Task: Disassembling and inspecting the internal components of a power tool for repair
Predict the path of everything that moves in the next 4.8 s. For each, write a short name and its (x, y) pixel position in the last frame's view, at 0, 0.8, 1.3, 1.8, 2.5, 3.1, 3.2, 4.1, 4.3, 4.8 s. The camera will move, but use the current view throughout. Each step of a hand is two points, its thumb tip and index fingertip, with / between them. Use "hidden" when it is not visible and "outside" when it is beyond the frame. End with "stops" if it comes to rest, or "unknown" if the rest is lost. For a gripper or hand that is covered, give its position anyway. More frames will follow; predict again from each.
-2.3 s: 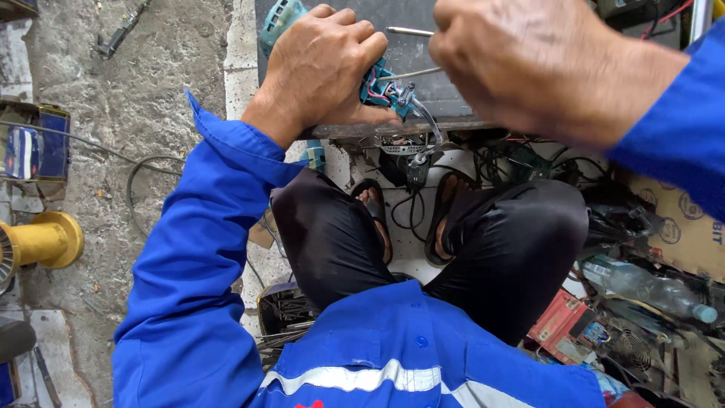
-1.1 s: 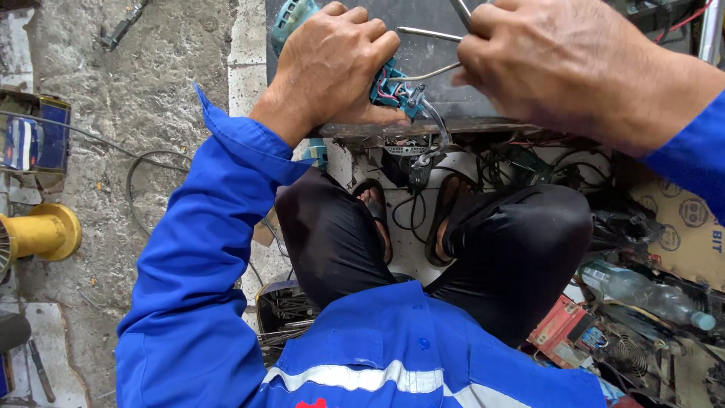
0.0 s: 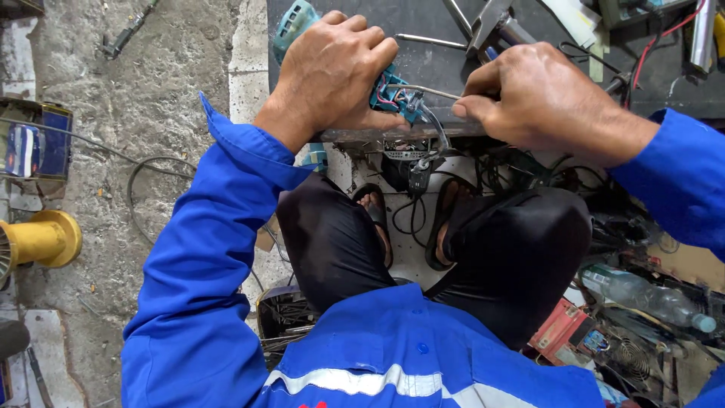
teal power tool motor housing: (347, 63) (346, 62) (347, 63) (347, 62) (345, 63) (347, 65) (351, 67) (459, 176) (453, 189) (469, 194)
thin bent metal rod: (451, 96) (451, 73) (441, 110) (450, 94) (446, 102) hidden hidden (451, 82) (458, 89) (478, 95)
left hand: (410, 129)/(375, 63) (410, 131)/(376, 62) (410, 130)/(375, 63) (410, 128)/(376, 61) (412, 129)/(374, 63) (416, 141)/(392, 46) (408, 148)/(406, 17) (461, 224)/(434, 216) (444, 239)/(424, 234) (455, 233)/(429, 178)
right hand: (458, 104)/(473, 112) (459, 74)/(492, 79) (461, 123)/(470, 138) (459, 102)/(490, 108) (448, 99)/(480, 118) unknown

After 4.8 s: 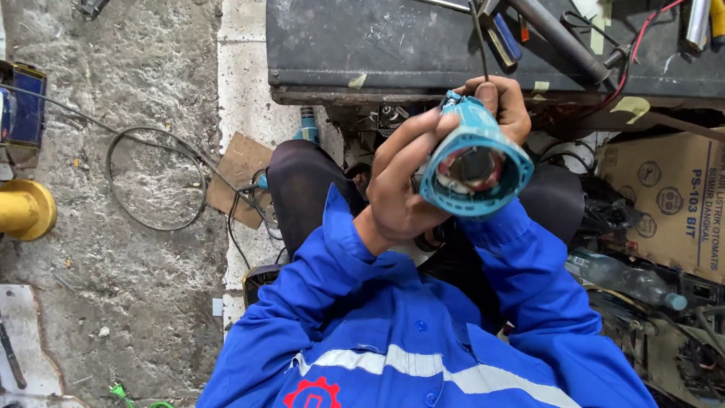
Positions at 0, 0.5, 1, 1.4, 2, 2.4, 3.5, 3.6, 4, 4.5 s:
teal power tool motor housing: (471, 156) (480, 164) (479, 161) (474, 160) (476, 163) (480, 165) (394, 108) (390, 108) (387, 106) (376, 106)
thin bent metal rod: (484, 59) (485, 65) (483, 67) (483, 71) (482, 72) (483, 72) (490, 89) (486, 93) (479, 99) (447, 142)
left hand: (458, 189)/(435, 133) (470, 166)/(460, 123) (467, 163)/(459, 120) (465, 163)/(452, 120) (471, 165)/(456, 122) (474, 165)/(460, 121) (343, 116)/(385, 70) (337, 113)/(388, 71) (330, 103)/(390, 72) (317, 76)/(406, 85)
right hand: (489, 84)/(469, 91) (490, 95)/(477, 99) (488, 94)/(474, 99) (489, 93)/(473, 98) (488, 92)/(475, 94) (488, 94)/(474, 98) (508, 118)/(496, 114) (505, 120)/(493, 118) (502, 125)/(489, 125) (476, 164)/(465, 156)

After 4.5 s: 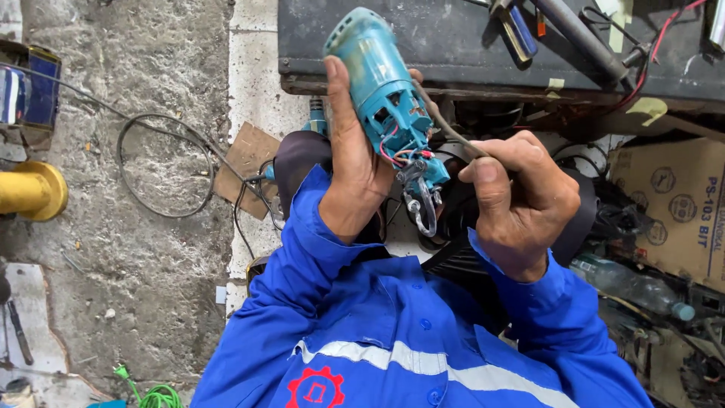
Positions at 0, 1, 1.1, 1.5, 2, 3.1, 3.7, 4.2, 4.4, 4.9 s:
teal power tool motor housing: (385, 96) (371, 38) (370, 18) outside outside stops
thin bent metal rod: (455, 135) (479, 123) (486, 119) (505, 81) (505, 72) (502, 64) (496, 72) (510, 68) (511, 74) (515, 87)
steel hammer: (555, 17) (555, 17) (555, 17) (555, 17) (555, 17) (562, 10) (625, 25) (655, 73) (659, 86) (616, 121)
left hand: (326, 64)/(417, 76) (347, 12)/(380, 13) outside outside outside (487, 84)/(491, 69) (471, 91)/(483, 70) (502, 74)/(507, 71) (517, 57)/(518, 60) (500, 86)/(510, 82)
right hand: (484, 158)/(474, 149) (503, 146)/(495, 136) (508, 140)/(500, 128) (520, 99)/(515, 90) (516, 87)/(517, 79) (551, 36)/outside (592, 32)/outside (629, 99)/(637, 91) (633, 112)/(645, 105) (600, 136)/(607, 134)

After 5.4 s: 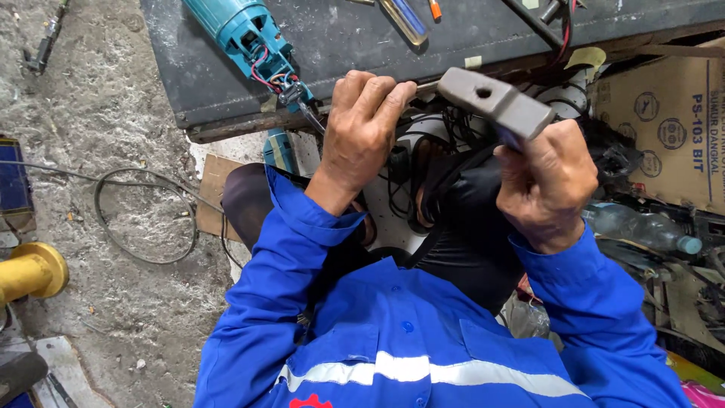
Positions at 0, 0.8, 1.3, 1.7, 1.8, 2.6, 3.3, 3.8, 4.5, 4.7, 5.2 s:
steel hammer: (510, 127) (485, 123) (528, 117) (529, 115) (530, 115) (497, 117) (545, 126) (550, 127) (506, 121) (484, 116) (487, 113)
right hand: (507, 147)/(521, 116) (497, 130)/(496, 106) (520, 138)/(542, 104) (523, 135)/(550, 101) (524, 135)/(551, 101) (504, 131)/(508, 105) (537, 148)/(552, 117) (539, 148)/(561, 119) (508, 132)/(517, 105) (493, 129)/(491, 103) (492, 129)/(494, 102)

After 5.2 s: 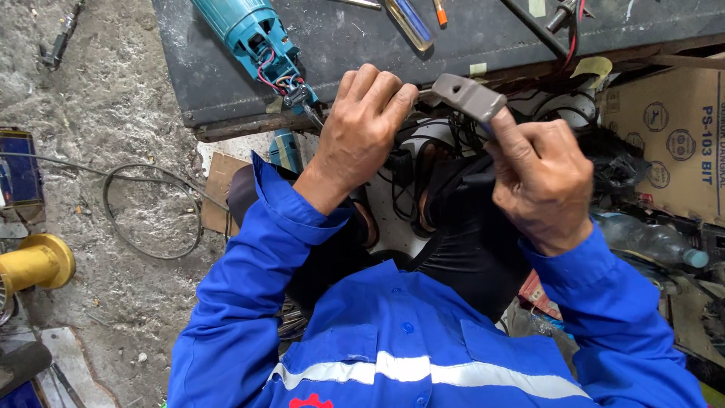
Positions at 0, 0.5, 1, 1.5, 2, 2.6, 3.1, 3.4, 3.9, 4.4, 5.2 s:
thin bent metal rod: (419, 92) (421, 90) (420, 88) (413, 91) (416, 96) (416, 95) (415, 95) (414, 96) (413, 95) (412, 95) (380, 98)
steel hammer: (489, 121) (488, 120) (534, 163) (554, 144) (535, 143) (514, 132) (481, 129) (515, 165) (483, 127) (502, 117) (491, 1)
left hand: (406, 90)/(406, 93) (402, 89)/(407, 93) (404, 89)/(405, 93) (393, 104)/(397, 91) (398, 94)/(398, 95) (398, 91)/(394, 102) (389, 92)/(395, 99) (388, 93)/(394, 100) (390, 96)/(392, 101) (390, 96)/(396, 96) (377, 129)/(380, 118)
right hand: (495, 137)/(497, 111) (503, 127)/(496, 102) (521, 174)/(535, 171) (542, 162)/(554, 138) (523, 163)/(536, 138) (516, 145)/(525, 122) (490, 140)/(485, 116) (499, 191)/(507, 173) (509, 139)/(491, 114) (501, 135)/(508, 108) (498, 21)/outside

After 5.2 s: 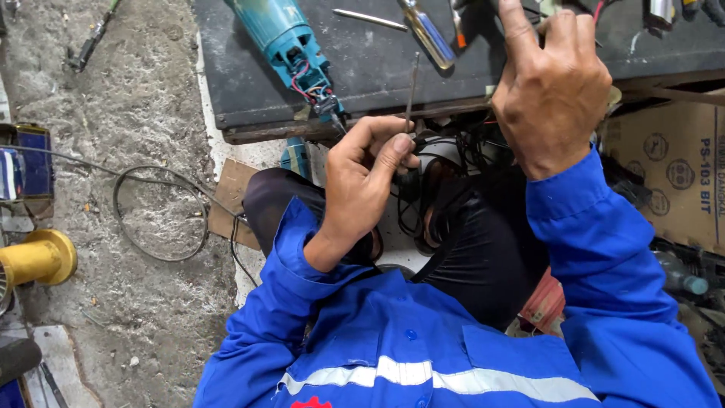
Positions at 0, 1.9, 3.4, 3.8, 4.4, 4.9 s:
teal power tool motor housing: hidden hidden hidden hidden (262, 43) (267, 65)
right hand: (520, 46)/outside (408, 123)/(405, 101) (407, 123)/(406, 108) (408, 125)/(405, 111) (409, 125)/(405, 111) (419, 114)/(416, 102)

